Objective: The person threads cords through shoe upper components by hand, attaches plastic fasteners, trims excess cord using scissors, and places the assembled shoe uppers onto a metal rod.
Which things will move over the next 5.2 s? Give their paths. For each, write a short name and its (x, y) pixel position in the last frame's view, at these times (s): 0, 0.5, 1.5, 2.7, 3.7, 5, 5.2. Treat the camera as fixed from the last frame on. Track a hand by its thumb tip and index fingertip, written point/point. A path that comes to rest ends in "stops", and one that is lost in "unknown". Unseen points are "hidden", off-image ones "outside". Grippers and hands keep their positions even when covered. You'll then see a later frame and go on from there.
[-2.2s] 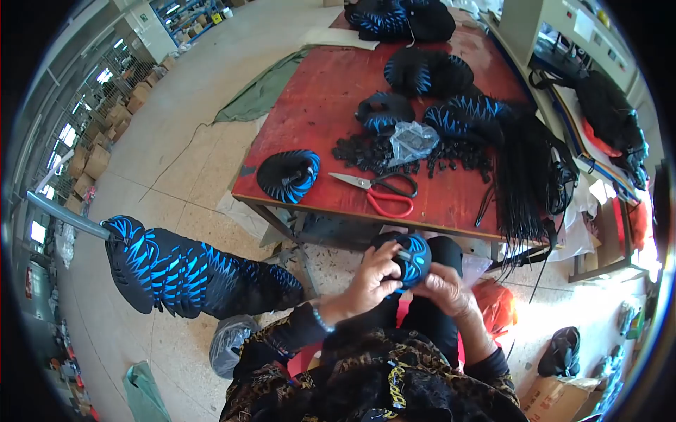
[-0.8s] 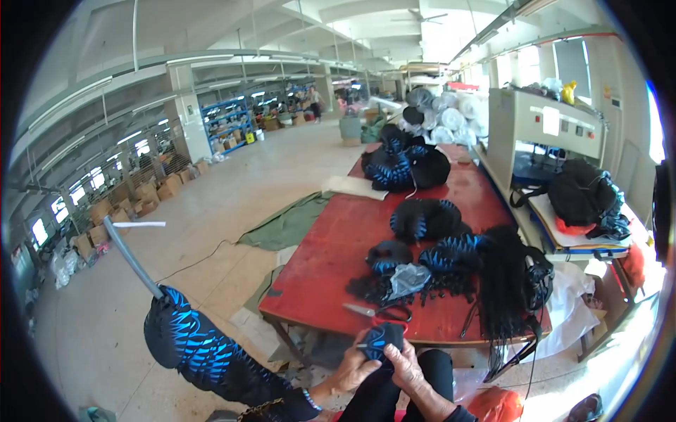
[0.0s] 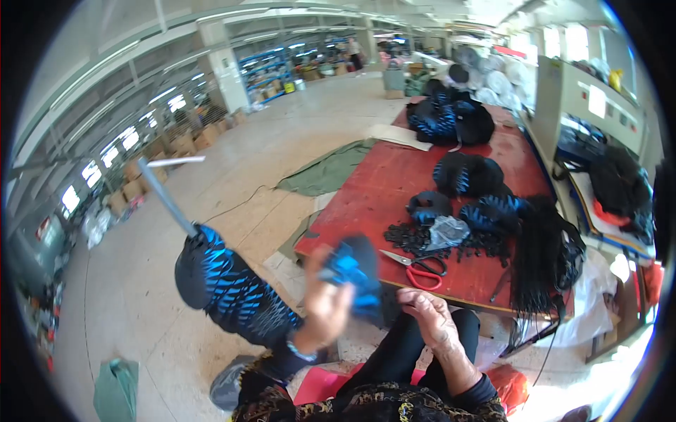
black and blue shoe upper: (354, 274) (136, 171) (164, 222) (204, 259) stops
black and blue shoe upper: (429, 207) (429, 207) (429, 207) (429, 207) (425, 184) (413, 327) (413, 328)
left hand: (350, 290)/(349, 273) (130, 138)/(126, 147) (157, 170)/(148, 161) (315, 274)/(316, 267) (410, 178)/(414, 170) (392, 339)/(397, 331) (398, 337)/(403, 332)
right hand: (417, 298)/(405, 297) (384, 320)/(375, 325) (402, 319)/(392, 323) (459, 311)/(458, 305) (458, 311)/(458, 307) (435, 335)/(436, 323) (431, 337)/(434, 325)

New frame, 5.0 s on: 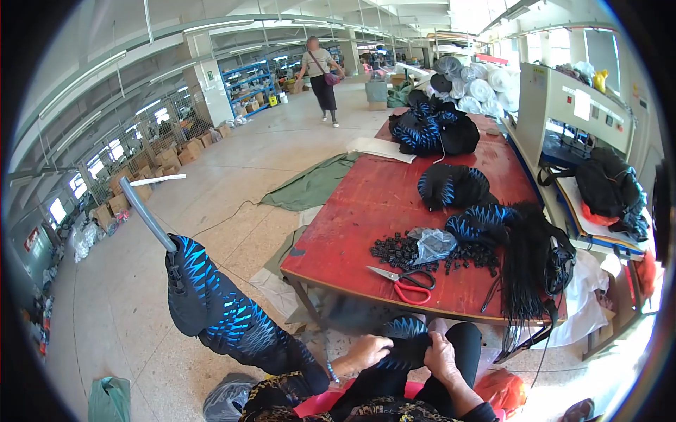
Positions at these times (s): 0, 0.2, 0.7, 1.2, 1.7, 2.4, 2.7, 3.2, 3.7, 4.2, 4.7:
black and blue shoe upper: (405, 342) (404, 342) (404, 343) (377, 335) (407, 342) (407, 343) (408, 345) (408, 344) (406, 342) (404, 339) (408, 336)
black cord: hidden hidden hidden hidden hidden hidden hidden (502, 329) (428, 343) (420, 335) (422, 331)
left hand: (384, 354)/(388, 347) (389, 352)/(394, 347) (387, 352)/(393, 348) (365, 348)/(372, 343) (398, 356)/(406, 351) (393, 355)/(402, 332) (397, 354)/(406, 333) (401, 347)/(407, 334) (399, 347)/(409, 337) (400, 349)/(409, 339) (405, 346)/(410, 335)
right hand: (427, 348)/(427, 336) (423, 351)/(425, 338) (427, 346)/(433, 334) (417, 340)/(417, 330) (425, 347)/(428, 329) (503, 327)/(501, 317) (511, 344)/(510, 336) (493, 347)/(493, 338) (430, 349)/(430, 345) (420, 346)/(423, 345) (429, 338)/(429, 327)

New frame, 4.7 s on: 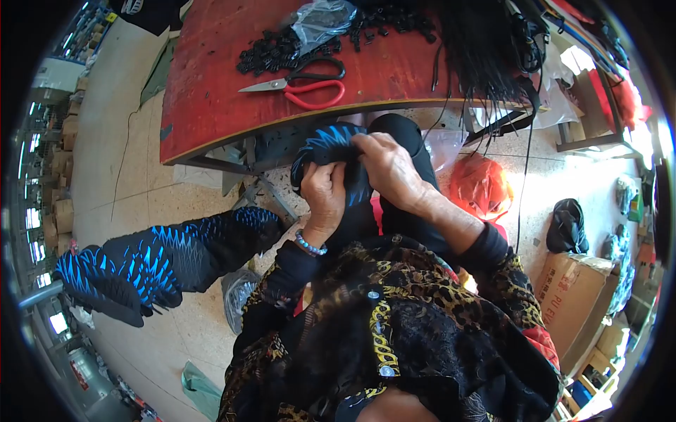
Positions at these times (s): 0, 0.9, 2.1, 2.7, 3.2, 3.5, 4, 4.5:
black and blue shoe upper: (336, 158) (336, 167) (341, 173) (341, 166) (343, 154) (339, 158) (343, 171) (336, 171)
black cord: (352, 146) (413, 149) (370, 186) (361, 178) (357, 176) (357, 177) (390, 189) (339, 156)
left hand: (340, 174)/(338, 156) (245, 165)/(241, 151) (342, 180)/(351, 180) (345, 181)/(354, 181) (349, 167)/(356, 164) (328, 182)/(335, 179) (348, 198)/(354, 196) (313, 187)/(316, 181)
right hand: (367, 153)/(359, 137) (474, 80)/(466, 73) (381, 194)/(378, 195) (371, 194)/(375, 195) (369, 189)/(373, 187) (368, 176)/(372, 174) (384, 147)/(369, 122) (373, 168)/(359, 139)

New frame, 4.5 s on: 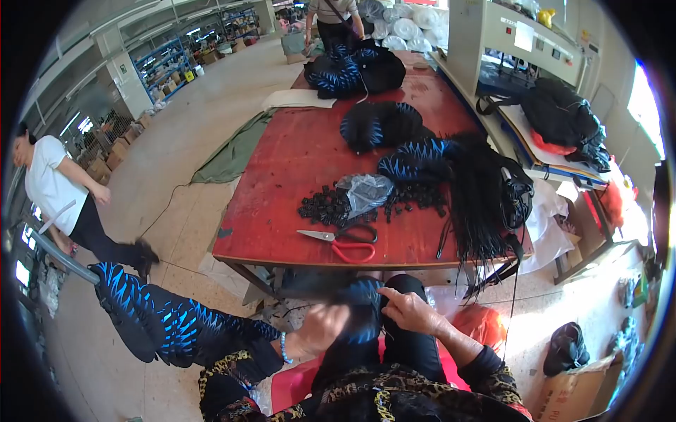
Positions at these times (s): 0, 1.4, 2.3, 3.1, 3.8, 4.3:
black cord: (364, 299) (327, 314) (327, 310) (332, 305) (312, 305) (313, 302)
left hand: (341, 316)/(344, 313) (316, 319)/(324, 311) (309, 314)/(304, 302) (312, 300)/(314, 291) (302, 302)/(308, 291) (305, 299)/(312, 290)
right hand: (386, 310)/(380, 289) (369, 352)/(363, 351) (355, 330)/(349, 330) (348, 308)/(342, 303) (327, 307)/(319, 302) (323, 309)/(319, 308)

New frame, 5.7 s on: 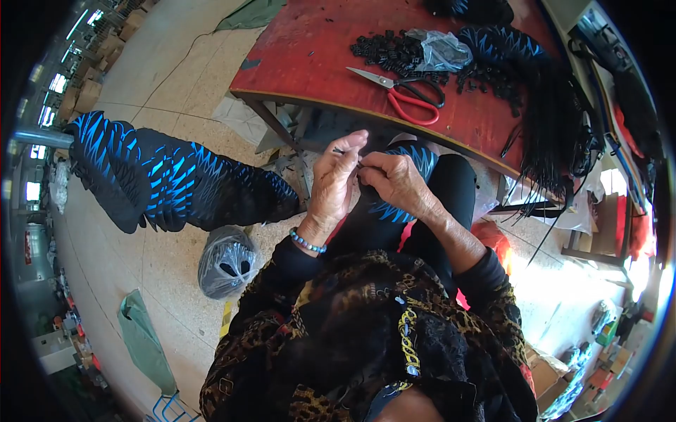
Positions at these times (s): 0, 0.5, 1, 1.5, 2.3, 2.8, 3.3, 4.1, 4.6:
black and blue shoe upper: (404, 181) (404, 181) (404, 181) (404, 181) (404, 181) (404, 181) (408, 179) (424, 175) (424, 175)
black cord: (355, 160) (355, 161) (323, 166) (326, 138) (376, 155) (444, 159) (419, 168) (451, 146) (354, 151)
left hand: (351, 149)/(365, 141) (347, 153)/(359, 144) (278, 154)/(286, 150) (295, 124)/(308, 120) (383, 144)/(390, 142) (385, 172)/(386, 165) (381, 175)/(392, 168) (383, 170)/(378, 173) (361, 162)/(360, 159)
right hand: (367, 175)/(364, 172) (368, 176)/(365, 175) (439, 148)/(436, 138) (367, 158)/(361, 140) (388, 162)/(382, 160) (456, 169)/(451, 170) (429, 176)/(427, 172) (468, 153)/(462, 146) (370, 175)/(361, 151)

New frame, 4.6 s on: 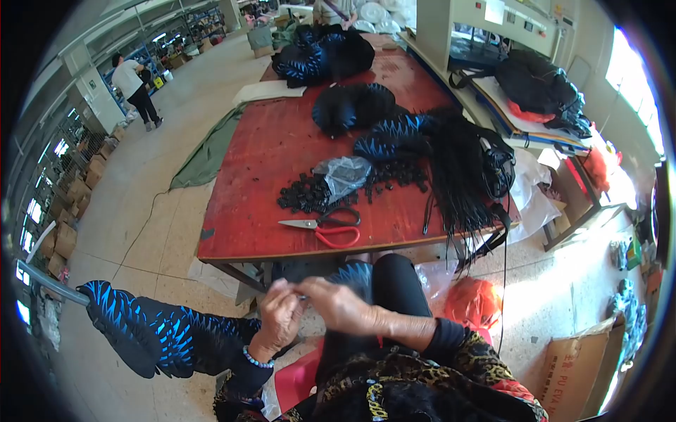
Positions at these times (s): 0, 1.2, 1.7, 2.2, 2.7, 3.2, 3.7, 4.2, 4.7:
black cord: (296, 292) (349, 307) (351, 304) (354, 297) (359, 297) (361, 298) stops
left hand: (303, 298)/(302, 296) (340, 307)/(346, 303) (333, 308)/(336, 305) (316, 292)/(310, 286) (339, 303)/(340, 302) (340, 302)/(344, 303) (342, 303)/(348, 303) (345, 308)/(349, 305) (349, 303)/(348, 300)
right hand: (314, 304)/(300, 291) (356, 313)/(357, 320) (360, 312)/(362, 313) (364, 314)/(362, 317) (365, 313)/(363, 317) (367, 314)/(362, 320) (367, 313)/(364, 318) (364, 312)/(366, 317) (367, 308)/(372, 307)

